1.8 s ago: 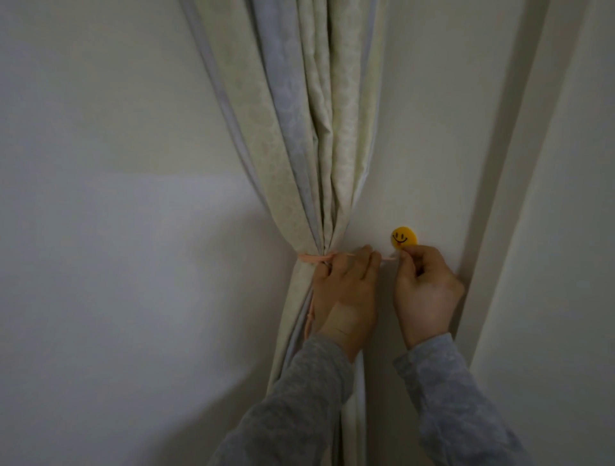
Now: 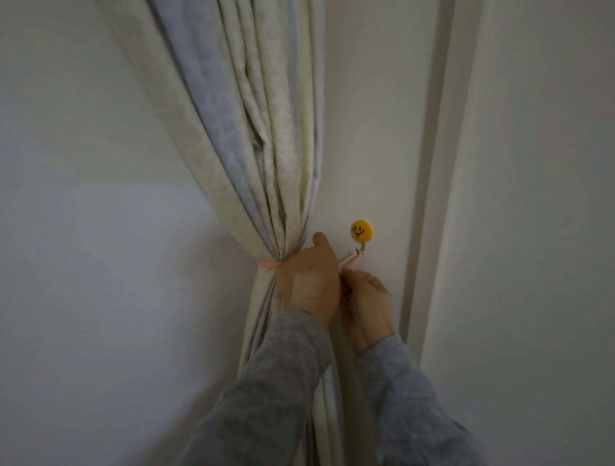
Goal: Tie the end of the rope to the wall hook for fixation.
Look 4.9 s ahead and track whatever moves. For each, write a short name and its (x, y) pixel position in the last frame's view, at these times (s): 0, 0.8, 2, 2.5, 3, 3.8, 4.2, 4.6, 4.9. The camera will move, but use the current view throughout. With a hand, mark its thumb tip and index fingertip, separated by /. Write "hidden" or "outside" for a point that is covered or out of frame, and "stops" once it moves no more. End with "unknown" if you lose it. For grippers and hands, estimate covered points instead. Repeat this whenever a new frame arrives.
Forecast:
right hand: (340, 272)/(343, 270) (332, 268)/(332, 255) (346, 270)/(350, 276) (344, 268)/(346, 277) (348, 273)/(347, 280) (358, 275)/(352, 286) (355, 258)/(344, 278) (377, 258)/(357, 273) (381, 258)/(360, 271)

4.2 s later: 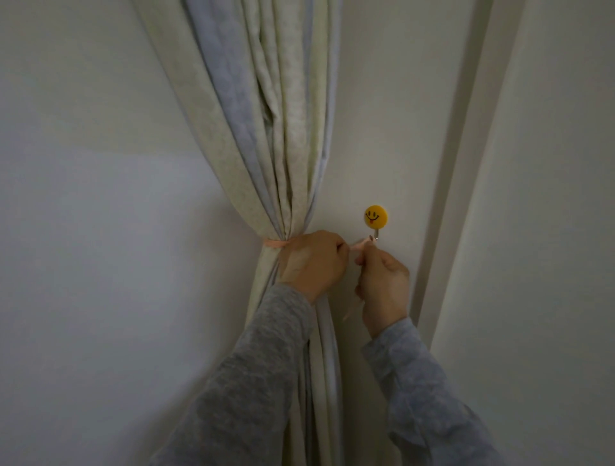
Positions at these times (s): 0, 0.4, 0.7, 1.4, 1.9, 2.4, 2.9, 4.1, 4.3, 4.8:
peach-colored rope: (355, 247) (356, 243) (355, 240) (355, 242) (355, 243) (330, 244) (329, 247) (336, 245) (333, 246) (332, 248)
cream and blue curtain: (277, 151) (271, 149) (272, 149) (268, 150) (268, 150) (265, 159) stops
left hand: (343, 239)/(341, 253) (344, 231)/(330, 243) (338, 228)/(329, 239) (342, 231)/(333, 245) (340, 231)/(334, 243) (341, 278)/(336, 281) (345, 262)/(356, 261) (349, 254)/(371, 264) (341, 255)/(357, 266) (352, 265)/(359, 272)
right hand: (368, 243)/(356, 263) (391, 244)/(370, 258) (395, 244)/(372, 256) (377, 242)/(360, 259) (380, 253)/(363, 261) (369, 276)/(368, 269) (336, 274)/(334, 288) (361, 268)/(356, 280) (366, 269)/(356, 289) (353, 263)/(345, 270)

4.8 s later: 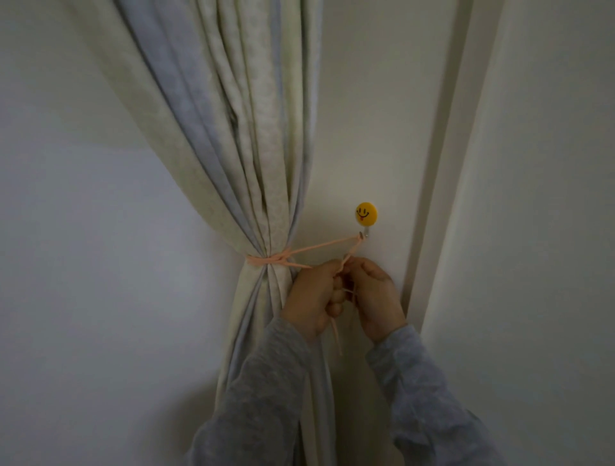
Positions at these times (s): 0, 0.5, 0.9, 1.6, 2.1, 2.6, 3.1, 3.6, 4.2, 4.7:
left hand: (342, 262)/(347, 270) (341, 263)/(352, 256) (342, 259)/(350, 255) (337, 263)/(343, 260) (335, 261)/(340, 258) (334, 261)/(340, 259) (334, 259)/(338, 262) (328, 246)/(338, 255) (333, 248)/(349, 253) (332, 256)/(346, 258)
right hand: (344, 261)/(335, 267) (348, 247)/(345, 255) (349, 256)/(344, 257) (356, 260)/(328, 294) (350, 267)/(339, 302) (334, 267)/(335, 259) (363, 251)/(351, 254) (356, 267)/(341, 272) (338, 269)/(333, 273) (335, 273)/(334, 271)

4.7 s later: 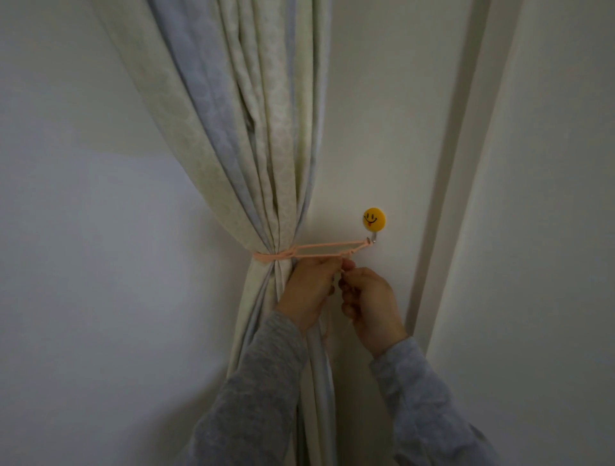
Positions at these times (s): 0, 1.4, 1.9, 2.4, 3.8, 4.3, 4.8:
peach-colored rope: (329, 245) (329, 258) (330, 257) (332, 261) (329, 259) (329, 252) (331, 255)
left hand: (340, 262)/(354, 264) (347, 281)/(359, 268) (350, 275)/(357, 264) (355, 266)/(358, 273) (339, 267)/(344, 268) (333, 265)/(335, 256) (335, 267)/(341, 262)
right hand: (343, 278)/(342, 277) (356, 265)/(348, 275) (352, 270)/(347, 283) (350, 274)/(335, 270) (353, 277)/(352, 277) (358, 269)/(378, 270) (360, 271)/(384, 279)

